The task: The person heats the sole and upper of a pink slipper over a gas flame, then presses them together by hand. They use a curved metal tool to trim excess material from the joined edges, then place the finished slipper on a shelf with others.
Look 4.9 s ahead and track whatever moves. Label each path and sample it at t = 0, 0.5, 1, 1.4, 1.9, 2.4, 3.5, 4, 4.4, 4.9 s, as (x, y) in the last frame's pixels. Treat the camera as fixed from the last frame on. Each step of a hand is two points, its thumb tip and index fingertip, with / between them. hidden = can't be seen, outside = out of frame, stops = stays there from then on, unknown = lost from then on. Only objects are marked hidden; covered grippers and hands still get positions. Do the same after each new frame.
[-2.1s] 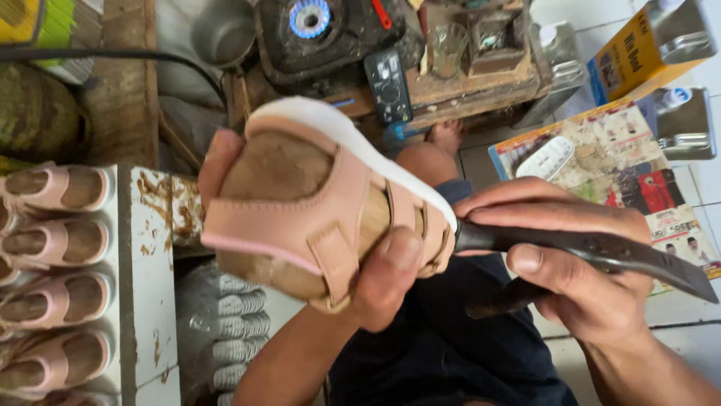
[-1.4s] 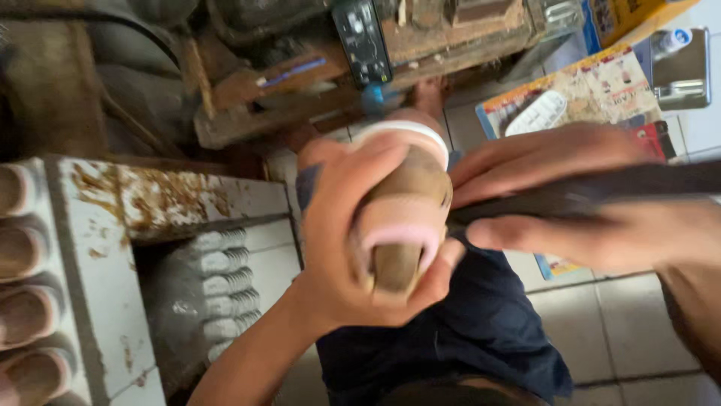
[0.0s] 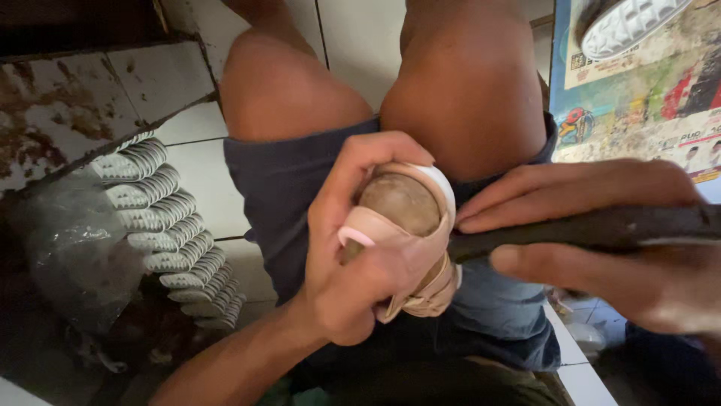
pink sandal with white sole on a last: (403, 239) (408, 242) (414, 250) (414, 230) (485, 274) (532, 293) (479, 310) (456, 159) (475, 165) (516, 253)
curved black metal tool: (586, 231) (595, 254) (598, 235) (611, 249) (595, 104) (619, 126) stops
left hand: (414, 250)/(422, 161) (396, 248)/(418, 163) (403, 264)/(419, 174) (443, 270)/(441, 184) (524, 365)/(489, 201) (568, 373)/(553, 205) (452, 273)/(468, 182) (478, 199)/(475, 89) (491, 199)/(475, 80) (542, 366)/(566, 159)
right hand: (513, 260)/(491, 227) (523, 272)/(492, 225) (531, 254)/(501, 220) (506, 251)/(479, 208) (580, 102)/(603, 76) (518, 300)/(605, 242) (442, 332)/outside (465, 166)/(468, 29) (472, 192)/(489, 78) (563, 264)/(514, 167)

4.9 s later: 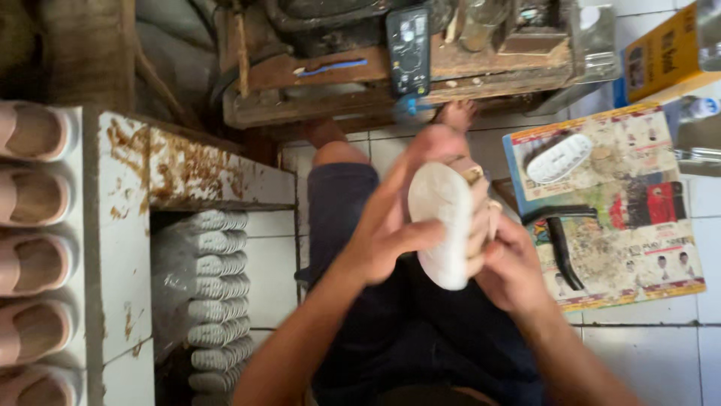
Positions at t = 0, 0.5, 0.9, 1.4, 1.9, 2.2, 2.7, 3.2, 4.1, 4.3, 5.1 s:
pink sandal with white sole on a last: (451, 223) (458, 258) (461, 261) (570, 198) (647, 223) (643, 221) (654, 121) (476, 185) (398, 219) (401, 224) (221, 263)
left hand: (442, 230)/(440, 152) (477, 297)/(452, 213) (487, 296)/(440, 249) (422, 252)/(387, 190) (399, 242)/(399, 217) (404, 241)/(405, 221) (429, 218)/(431, 197) (491, 188)/(488, 163) (391, 233)/(393, 184) (394, 240)/(380, 180) (211, 294)/(235, 248)
right hand: (488, 248)/(464, 209) (461, 283)/(503, 266) (460, 278)/(501, 264) (569, 219)/(596, 214) (648, 233)/(694, 231) (639, 231)/(653, 240) (649, 166)/(616, 136) (526, 215)/(499, 197) (475, 232)/(453, 195) (458, 239)/(433, 202) (394, 211)/(380, 199)

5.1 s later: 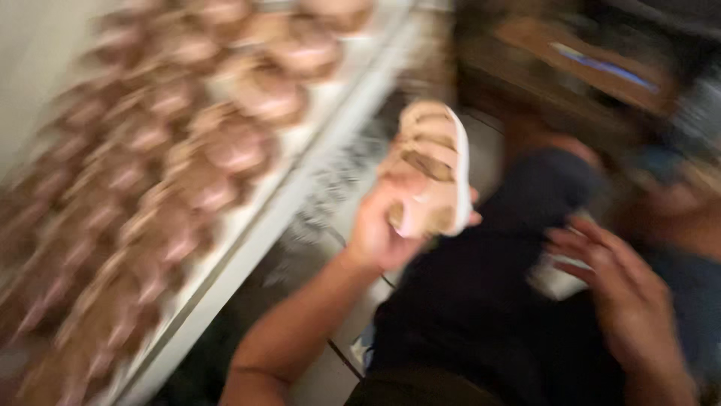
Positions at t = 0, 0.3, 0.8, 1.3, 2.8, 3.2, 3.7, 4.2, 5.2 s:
pink sandal with white sole on a last: (430, 169) (258, 195) (521, 214) (640, 309) (694, 348) (690, 346) (652, 354) (616, 280) (613, 240)
left hand: (409, 186)/(444, 165) (287, 245)/(236, 176) (497, 218)/(532, 188) (623, 362)/(669, 277) (691, 399)/outside (676, 399)/outside outside/(720, 339) (626, 306)/(627, 238) (596, 222)/(636, 199)
right hand: (597, 248)/(577, 224) (501, 224)/(483, 212) (480, 285)/(586, 223) (588, 355)/(712, 276) (652, 391)/(711, 322) (676, 405)/outside outside/(684, 312) (623, 347)/(670, 273) (682, 307)/(663, 242)

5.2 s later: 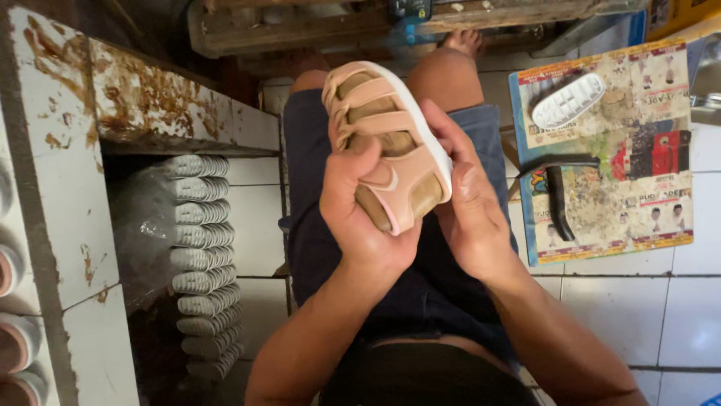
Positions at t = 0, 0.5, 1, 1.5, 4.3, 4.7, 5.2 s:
pink sandal with white sole on a last: (386, 147) (369, 147) (359, 165) (353, 170) hidden hidden hidden
pink sandal upper on a last: hidden hidden hidden hidden outside (510, 204) (617, 192)
white ribbed sole: (568, 100) (568, 100) (568, 100) (568, 100) (568, 100) (568, 100) outside
left hand: (354, 145)/(376, 94) (332, 149)/(378, 117) (332, 171)/(374, 139) (355, 188)/(321, 119) outside (479, 126)/(490, 82) (557, 110)/(586, 81)
right hand: (467, 170)/(430, 113) (437, 202)/(442, 147) (436, 207)/(443, 172) (436, 204)/(439, 182) (299, 234)/(287, 249) (562, 179)/(486, 173) (684, 197)/(619, 154)

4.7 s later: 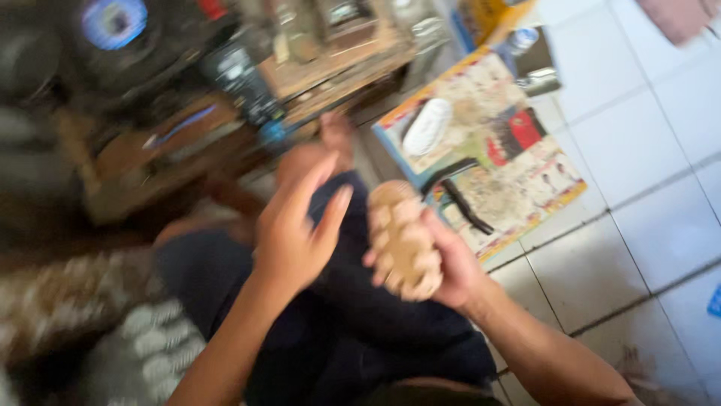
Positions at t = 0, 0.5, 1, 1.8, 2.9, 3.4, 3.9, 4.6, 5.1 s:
pink sandal upper on a last: (403, 240) (490, 186) (340, 110) (222, 60) (227, 60) outside outside (125, 21) (207, 22)
white ribbed sole: (428, 126) (321, 57) outside outside outside (205, 155) (169, 152) (54, 66) (10, 14)
left hand: (341, 196)/(328, 163) (436, 130)/(444, 101) outside outside (94, 16)/outside (223, 162)/(224, 138) (178, 153)/(196, 139) (114, 95)/(53, 69) (39, 22)/(28, 9)
right hand: (428, 205)/(375, 222) (533, 171)/(479, 155) (360, 74)/(316, 88) (220, 14)/(196, 26) (224, 16)/(205, 32) outside outside outside outside

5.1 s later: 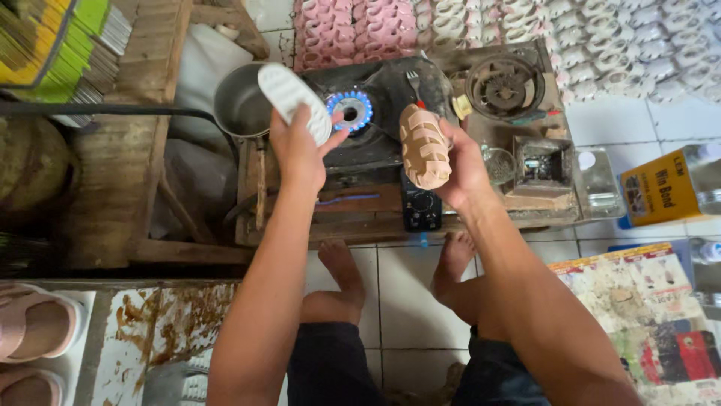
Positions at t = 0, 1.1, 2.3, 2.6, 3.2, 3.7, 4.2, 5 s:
pink sandal upper on a last: (425, 147) (427, 146) (339, 100) (454, 198) (494, 398) outside outside outside
white ribbed sole: (294, 103) (339, 95) (360, 259) (357, 277) (395, 378) (400, 403) (394, 394) outside
left hand: (304, 109)/(298, 95) (344, 113)/(311, 64) (315, 240)/(356, 218) (312, 254)/(352, 227) (349, 364)/(375, 306) (379, 401)/(395, 341) (377, 388)/(393, 342) outside
right hand: (443, 122)/(417, 122) (442, 117)/(420, 113) (321, 83)/(336, 75) (479, 161)/(428, 163) outside/(472, 331) outside/(468, 369) outside/(454, 362) outside

